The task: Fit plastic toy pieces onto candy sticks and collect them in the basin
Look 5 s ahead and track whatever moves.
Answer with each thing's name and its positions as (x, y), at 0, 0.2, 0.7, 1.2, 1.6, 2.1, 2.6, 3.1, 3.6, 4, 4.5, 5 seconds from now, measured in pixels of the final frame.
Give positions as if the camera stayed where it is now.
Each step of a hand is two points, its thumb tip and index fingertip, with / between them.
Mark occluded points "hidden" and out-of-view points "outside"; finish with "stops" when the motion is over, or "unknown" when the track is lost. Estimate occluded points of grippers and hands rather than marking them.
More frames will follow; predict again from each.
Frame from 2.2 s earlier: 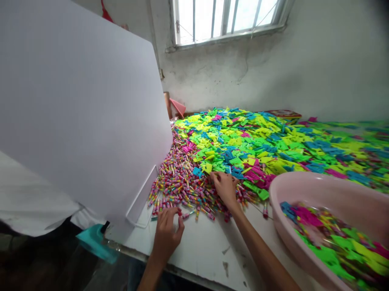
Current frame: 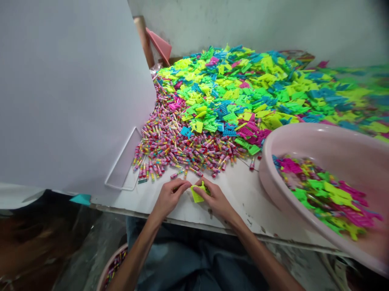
blue plastic toy gun: (186, 132) (186, 132) (186, 132) (186, 132) (186, 132) (184, 129) (192, 169) (189, 186) stops
pink candy stick: hidden hidden hidden hidden hidden (171, 182) (169, 177) (172, 185) (173, 185) (174, 186) (178, 186) (180, 182)
left hand: (190, 184)/(192, 187) (190, 185)/(193, 188) (200, 198)/(190, 184) (195, 191)/(184, 174) (179, 180)/(181, 175) (178, 177)/(177, 180) (173, 178)/(174, 173) (177, 179)/(180, 179) (177, 180)/(182, 181) (179, 182)/(183, 183) (181, 183)/(185, 184) (193, 192)/(180, 181)
right hand: (194, 186)/(196, 191) (194, 186)/(197, 191) (193, 183)/(195, 188) (202, 179)/(201, 183) (239, 172)/(221, 161) (178, 130)/(184, 132) (190, 168)/(190, 175) (183, 184)/(189, 189) (184, 183)/(191, 190) (184, 185)/(192, 191) (186, 183)/(194, 190) (185, 181)/(194, 189)

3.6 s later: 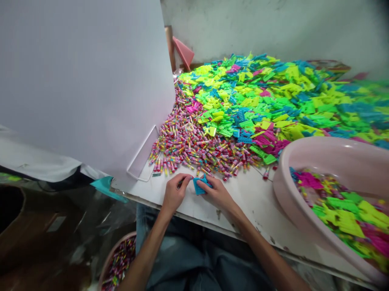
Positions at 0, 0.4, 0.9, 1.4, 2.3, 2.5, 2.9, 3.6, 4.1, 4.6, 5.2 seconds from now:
blue plastic toy gun: (201, 185) (202, 187) (203, 186) (202, 185) outside (336, 174) stops
green plastic toy gun: hidden hidden hidden hidden (230, 127) (230, 127) (229, 126) (205, 177) (205, 177) (205, 177) (205, 173)
left hand: (190, 177)/(193, 179) (191, 179)/(194, 181) (193, 181)/(196, 183) (203, 191)/(192, 179) (192, 168)/(194, 161) (191, 167)/(193, 165) (189, 164)/(189, 161) (196, 174)/(197, 170) (193, 171)/(196, 173) (195, 174)/(198, 173) (204, 180)/(198, 171)
right hand: (196, 181)/(202, 189) (197, 182)/(202, 190) (198, 181)/(205, 189) (197, 179)/(205, 188) (266, 163)/(242, 152) (230, 144)/(230, 137) (229, 130)/(228, 133) (202, 173)/(203, 177) (201, 174)/(201, 177) (202, 174)/(204, 177) (203, 170)/(203, 174)

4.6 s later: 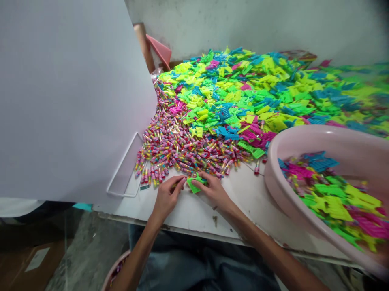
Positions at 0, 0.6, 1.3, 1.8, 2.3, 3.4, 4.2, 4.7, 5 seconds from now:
blue plastic toy gun: hidden hidden hidden hidden hidden (202, 148) (188, 177) (185, 185) (186, 185)
pink candy stick: (181, 182) (186, 182) (187, 187) hidden hidden hidden hidden hidden hidden
left hand: (185, 181)/(188, 179) (195, 187)/(188, 177) (202, 197)/(186, 189) (182, 184)/(174, 171) (173, 178)/(169, 170) (173, 175)/(174, 175) (178, 181)/(177, 180) (176, 179)/(178, 173) (175, 179)/(177, 176)

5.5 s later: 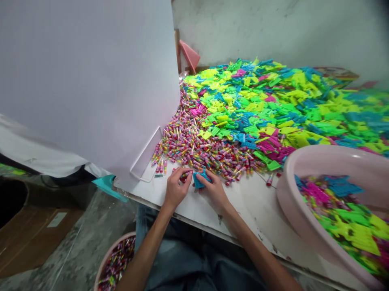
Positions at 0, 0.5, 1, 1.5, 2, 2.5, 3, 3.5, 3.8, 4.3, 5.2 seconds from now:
blue plastic toy gun: (201, 179) (200, 180) (202, 180) (204, 181) (201, 180) (201, 180) (222, 173) (355, 184) hidden hidden hidden
blue plastic toy gun: hidden hidden hidden hidden hidden hidden hidden (247, 138) (242, 137) (245, 139) (201, 178)
pink candy stick: (186, 175) (186, 175) (190, 174) (192, 175) (191, 174) (192, 173) (208, 166) hidden hidden hidden hidden
left hand: (191, 174)/(193, 172) (191, 173)/(193, 172) (192, 174)/(195, 173) (193, 177)/(197, 174) (205, 189)/(193, 174) (202, 187)/(194, 178) (199, 180)/(188, 163) (192, 176)/(195, 171) (191, 175)/(195, 171) (189, 172)/(191, 170) (191, 178)/(195, 170)
right hand: (196, 174)/(196, 175) (196, 174)/(197, 175) (197, 175)/(198, 177) (199, 174)/(197, 174) (198, 174)/(196, 175) (198, 173)/(197, 174) (225, 171)/(221, 173) (238, 144)/(244, 137) (238, 141)/(240, 138) (244, 134)/(243, 137) (196, 177)/(197, 174)

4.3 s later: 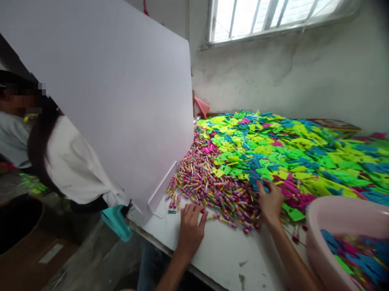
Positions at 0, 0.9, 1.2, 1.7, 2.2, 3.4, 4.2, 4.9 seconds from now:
blue plastic toy gun: (258, 183) (217, 221) (215, 220) (217, 226) (217, 220) (217, 229) stops
left hand: (204, 212)/(206, 210) (205, 219)/(209, 211) (204, 217)/(209, 210) (206, 220)/(209, 211) (206, 222)/(209, 214) (208, 219)/(208, 221) (208, 227)/(212, 224) (208, 220)/(208, 217)
right hand: (256, 178)/(256, 180) (211, 219)/(212, 216) (217, 212)/(211, 214) (214, 216)/(215, 211) (214, 216)/(214, 217) (208, 221)/(210, 226) (212, 222)/(211, 226) (210, 220)/(210, 225)

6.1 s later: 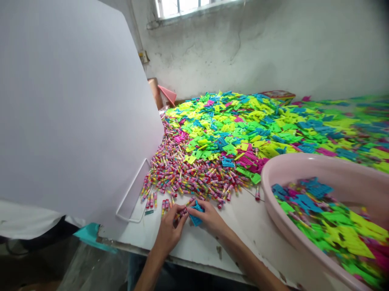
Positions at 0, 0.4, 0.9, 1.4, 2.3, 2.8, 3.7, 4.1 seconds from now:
blue plastic toy gun: (196, 213) (197, 214) (196, 212) (194, 211) (312, 195) stops
green plastic toy gun: (250, 175) (250, 175) (250, 175) (250, 175) (250, 175) (250, 175) (240, 171) (229, 169)
left hand: (186, 214)/(186, 210) (186, 215)/(188, 215) (196, 221)/(183, 205) (191, 220)/(187, 210) (175, 204)/(170, 196) (173, 205)/(172, 201) stops
right hand: (187, 209)/(189, 211) (186, 209)/(189, 213) (186, 205)/(189, 209) (185, 206)/(189, 208) (304, 206)/(264, 178) (225, 184)/(230, 174) (232, 172)/(238, 167) (230, 172)/(233, 166)

